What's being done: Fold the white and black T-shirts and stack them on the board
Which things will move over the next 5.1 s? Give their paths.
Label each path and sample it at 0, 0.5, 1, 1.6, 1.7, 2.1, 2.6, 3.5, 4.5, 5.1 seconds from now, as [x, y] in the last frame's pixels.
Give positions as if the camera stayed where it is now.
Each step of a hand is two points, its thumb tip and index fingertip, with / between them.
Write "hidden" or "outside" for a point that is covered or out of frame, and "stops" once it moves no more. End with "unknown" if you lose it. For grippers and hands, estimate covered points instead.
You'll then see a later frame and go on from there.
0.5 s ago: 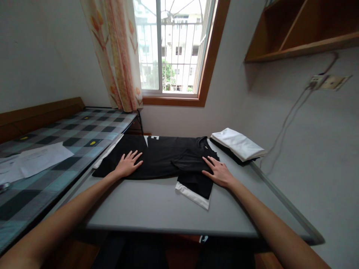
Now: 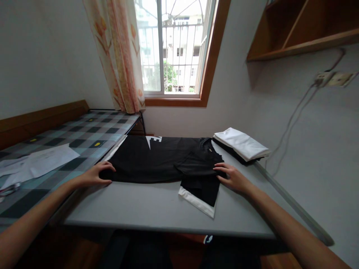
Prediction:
black Nike T-shirt: [163, 159] [163, 160] [163, 158] [166, 147] [167, 148] [169, 149] [171, 154] stops
black T-shirt with yellow tag: [199, 189] [199, 189] [199, 189] [199, 189] [199, 189] [181, 170] [179, 185] stops
white T-shirt: [196, 203] [196, 203] [196, 203] [196, 203] [196, 203] [198, 206] [200, 228] [202, 229] stops
left hand: [113, 180]/[117, 172] [97, 180]/[110, 170] [102, 165]/[104, 164] [121, 133]/[117, 132] [126, 135]/[122, 131] [150, 161]/[152, 152] [146, 171]/[149, 164] [125, 154]/[121, 154] [124, 153]/[119, 148] [145, 161]/[146, 153]
right hand: [217, 176]/[212, 170] [220, 171]/[215, 171] [221, 169]/[217, 168] [213, 145]/[211, 145] [211, 146]/[211, 144] [198, 164]/[197, 154] [208, 177]/[205, 167] [217, 155]/[218, 157] [214, 157]/[215, 156] [201, 165]/[200, 157]

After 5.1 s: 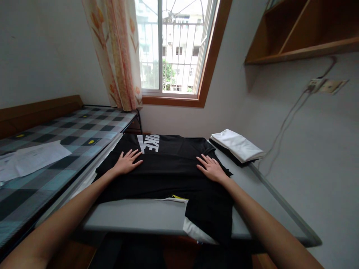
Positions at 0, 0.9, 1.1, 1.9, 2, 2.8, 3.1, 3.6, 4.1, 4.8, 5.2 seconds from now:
black Nike T-shirt: [168, 155] [167, 165] [164, 166] [164, 167] [164, 167] [167, 166] [166, 167] [166, 168] [166, 167] [164, 165] [163, 164]
black T-shirt with yellow tag: [175, 187] [168, 208] stops
white T-shirt: [196, 232] [67, 204] stops
left hand: [141, 161]/[142, 152] [149, 153]/[149, 149] [149, 153]/[149, 149] [149, 153]/[149, 149] [149, 153]/[149, 149] [155, 151]/[155, 148] [179, 145]/[178, 142] [179, 147]/[178, 141] [186, 151]/[188, 146] [123, 163]/[125, 155] [116, 167]/[116, 157]
right hand: [197, 166]/[197, 158] [193, 141]/[193, 142] [191, 137]/[192, 137] [189, 134]/[189, 130] [190, 134]/[190, 131] [199, 149]/[199, 149] [204, 144]/[204, 140] [205, 148]/[204, 147] [188, 150]/[189, 144] unknown

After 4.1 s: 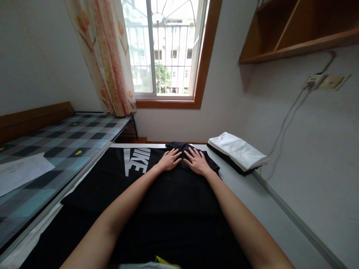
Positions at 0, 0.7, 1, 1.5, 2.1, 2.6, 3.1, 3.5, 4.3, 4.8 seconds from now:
black Nike T-shirt: [160, 179] [157, 176] [157, 175] [158, 177] [160, 177] [157, 171] [156, 174] [157, 177] [157, 175] [159, 162]
black T-shirt with yellow tag: [164, 239] [164, 239] [164, 239] [164, 239] [164, 239] [164, 239] [164, 239] [164, 239] [161, 228] [163, 199]
white T-shirt: [33, 239] [33, 239] [33, 239] [33, 239] [33, 239] [33, 239] [33, 239] [33, 239] [171, 260] [191, 268]
left hand: [182, 159]/[184, 153] [109, 178]/[113, 168] [102, 183]/[102, 170] [121, 155]/[124, 149] [121, 152]/[125, 147] [103, 162]/[106, 160] [92, 179]/[96, 177] [93, 190]/[97, 189] [123, 183]/[126, 170] [129, 164]/[129, 156]

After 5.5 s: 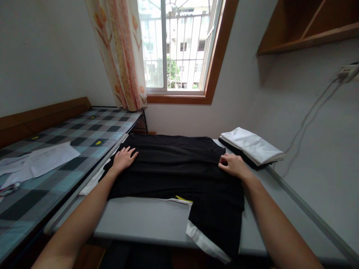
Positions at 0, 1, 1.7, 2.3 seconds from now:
left hand: [137, 153]/[134, 149] [121, 154]/[115, 148] [105, 167]/[118, 158] [153, 150]/[153, 144]
right hand: [219, 163]/[221, 164] [210, 160]/[215, 165] stops

